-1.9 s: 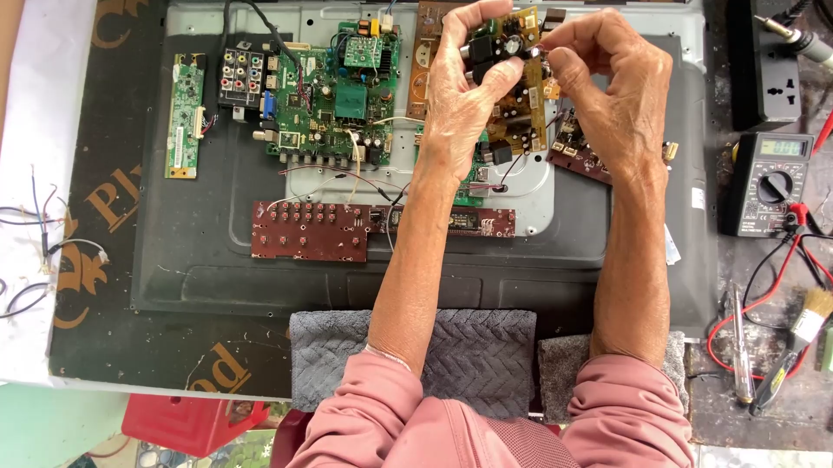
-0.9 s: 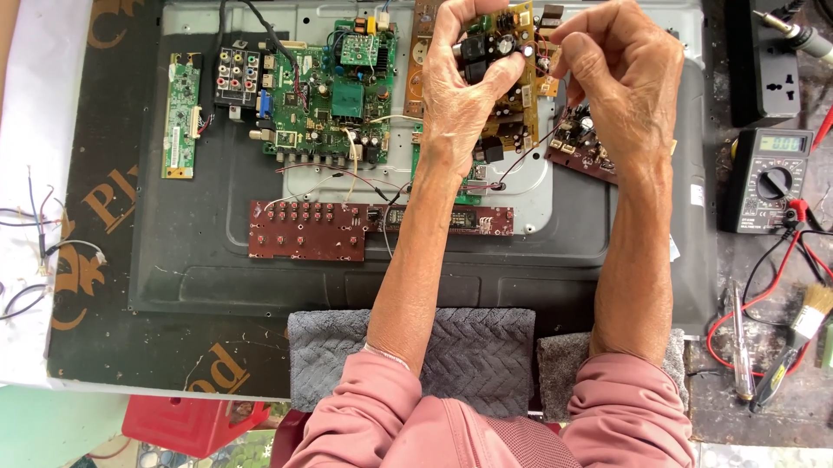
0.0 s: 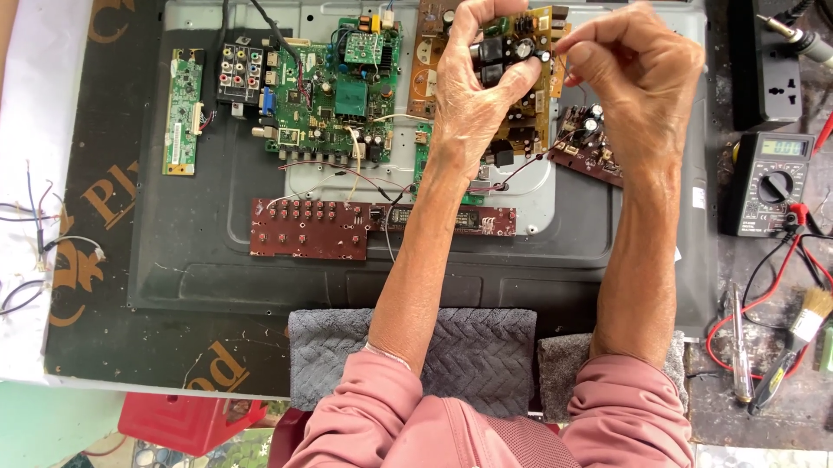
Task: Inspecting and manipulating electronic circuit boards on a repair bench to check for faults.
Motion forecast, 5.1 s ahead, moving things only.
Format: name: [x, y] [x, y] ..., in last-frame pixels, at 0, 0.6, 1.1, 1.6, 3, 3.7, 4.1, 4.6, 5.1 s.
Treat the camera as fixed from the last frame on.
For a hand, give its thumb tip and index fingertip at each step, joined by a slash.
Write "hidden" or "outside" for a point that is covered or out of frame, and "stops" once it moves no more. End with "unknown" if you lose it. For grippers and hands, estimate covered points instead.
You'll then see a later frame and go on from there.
thin red and black wire: [562, 134] [587, 108] [559, 123] [557, 133] [553, 125] [558, 124] [556, 132] stops
left hand: [533, 63]/[518, 15] [537, 67]/[524, 13] [539, 66]/[526, 11] [537, 69]/[522, 11] [546, 68]/[527, 12] [552, 81]/[534, 11] [549, 75]/[536, 12] [544, 71]/[535, 12] [541, 66]/[526, 14]
right hand: [566, 39]/[566, 49] [598, 60]/[600, 75] [603, 58]/[604, 61] [608, 48]/[617, 61] [576, 30]/[584, 43] [569, 40]/[578, 59] [571, 47]/[577, 61] [577, 62]/[577, 71] [566, 56]/[574, 74]

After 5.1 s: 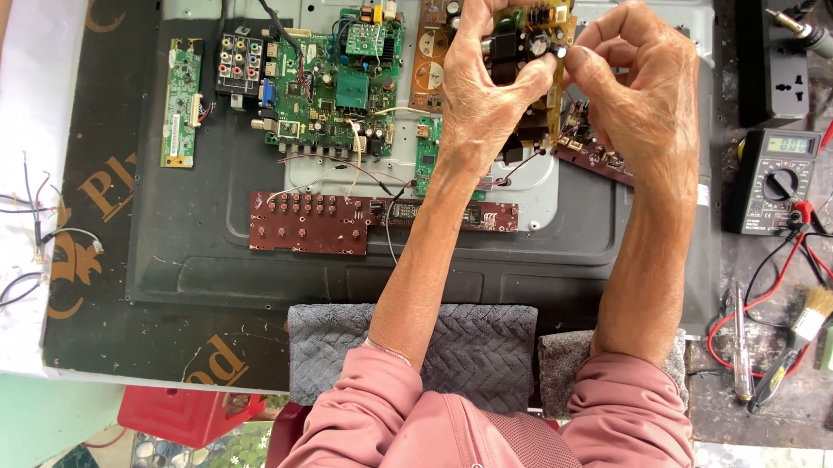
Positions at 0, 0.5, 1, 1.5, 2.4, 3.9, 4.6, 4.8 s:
left hand: [546, 58]/[532, 4] [536, 59]/outside [526, 65]/[519, 7] [522, 77]/[525, 7] [540, 58]/outside [539, 67]/outside [553, 59]/outside [546, 47]/outside
right hand: [572, 49]/[580, 67] [563, 53]/[570, 65] [555, 66]/[560, 80] [566, 65]/[566, 78] [561, 67]/[567, 80] [576, 63]/[576, 65] [561, 41]/[573, 62] [561, 37]/[569, 60]

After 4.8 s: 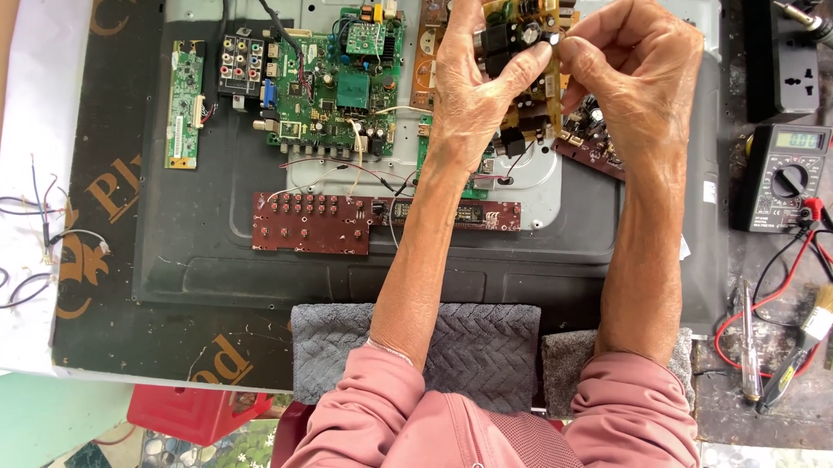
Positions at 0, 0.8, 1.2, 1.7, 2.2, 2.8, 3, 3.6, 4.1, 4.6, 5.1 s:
left hand: [546, 44]/outside [537, 47]/outside [536, 49]/[523, 1] [528, 45]/outside [524, 43]/outside [534, 47]/outside [528, 45]/outside [560, 52]/outside [558, 52]/outside [552, 47]/outside [554, 49]/outside
right hand: [560, 33]/[569, 56] [565, 28]/[580, 42] [560, 39]/[575, 46] [558, 51]/[563, 50] [551, 63]/outside [566, 26]/[561, 39] [538, 54]/[557, 33] [579, 41]/[580, 67] [577, 35]/[569, 59] [568, 35]/[568, 60] [567, 33]/[563, 35]

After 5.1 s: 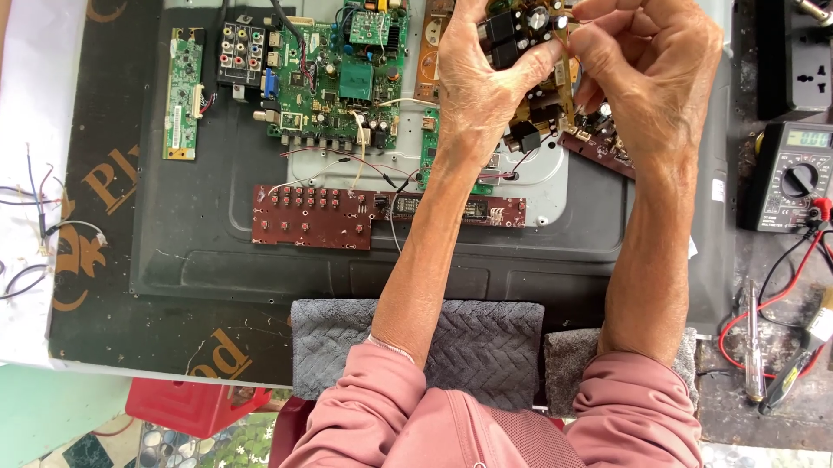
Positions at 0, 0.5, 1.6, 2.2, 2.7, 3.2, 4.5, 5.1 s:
yellow-brown circuit board with black jacks: [535, 62] [534, 64] [546, 62] [553, 66] [563, 62] [556, 55] [567, 55] [578, 46]
thin red and black wire: [577, 104] [582, 101] [597, 74] [593, 97] [580, 103] [581, 110] [569, 119] [570, 113]
left hand: [567, 40]/outside [559, 41]/outside [546, 48]/outside [554, 61]/outside [560, 61]/[556, 12] [548, 60]/[546, 7] [565, 58]/outside [567, 46]/outside
right hand: [581, 23]/[577, 25] [577, 38]/[587, 42] [619, 1]/[620, 25] [602, 27]/[600, 29] [611, 32]/[603, 39] [598, 27]/[586, 37] outside/[610, 37] outside/[630, 6]

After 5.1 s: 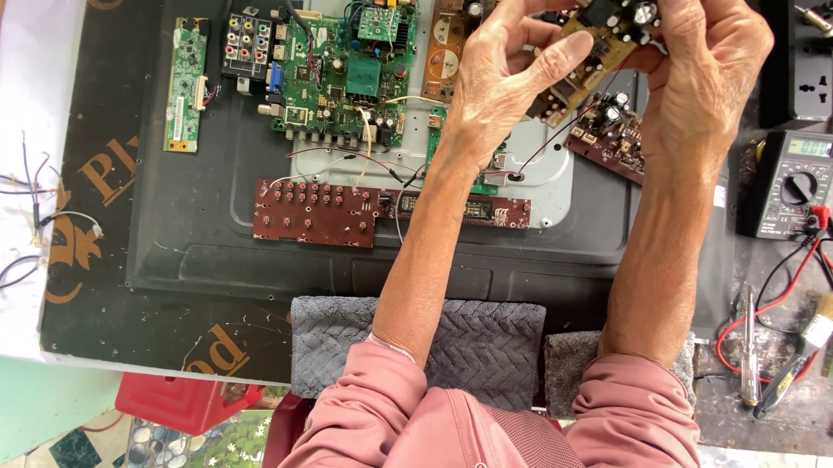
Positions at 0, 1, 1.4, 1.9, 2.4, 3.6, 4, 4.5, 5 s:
yellow-brown circuit board with black jacks: [592, 47] [579, 41] [574, 30] [575, 25] [574, 27] [572, 28] [568, 28] [573, 38] [571, 46]
left hand: [582, 46]/outside [589, 45]/outside [584, 50]/outside [586, 52]/outside [575, 59]/outside [586, 49]/outside [582, 45]/outside [575, 39]/[548, 16] [574, 41]/[551, 23]
right hand: outside/[645, 8] outside/[619, 17] [635, 12]/[617, 7] [633, 14]/[613, 1] [622, 18]/[605, 2] [639, 1]/[619, 22] outside/[620, 25] outside/[626, 16] outside/[627, 19]

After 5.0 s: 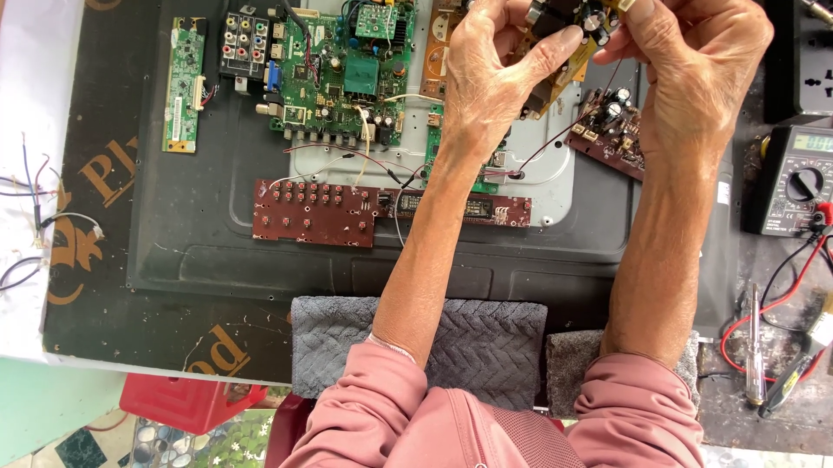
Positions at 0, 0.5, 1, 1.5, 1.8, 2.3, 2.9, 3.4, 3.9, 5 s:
yellow-brown circuit board with black jacks: [570, 42] [572, 43] [575, 56] [579, 61] [573, 58] [593, 69] [607, 65] [609, 65] [601, 60] [596, 75]
thin red and black wire: [592, 107] [593, 108] [596, 107] [545, 154] [543, 155] [543, 157] [548, 154] [544, 154] [546, 156] [534, 165]
left hand: [573, 37]/[549, 18] [575, 37]/[550, 19] [573, 32]/outside [572, 32]/outside [564, 28]/outside [582, 41]/outside [595, 45]/[598, 8] [596, 47]/[595, 12] [593, 39]/[592, 11] [590, 38]/[617, 9]
right hand: outside/[627, 14] outside/[633, 28] outside/[628, 13] [596, 17]/[617, 22] [592, 9]/[612, 26] [603, 3]/[625, 31] [628, 8]/[639, 35] outside/[644, 21] outside/[689, 6] outside/[656, 3]

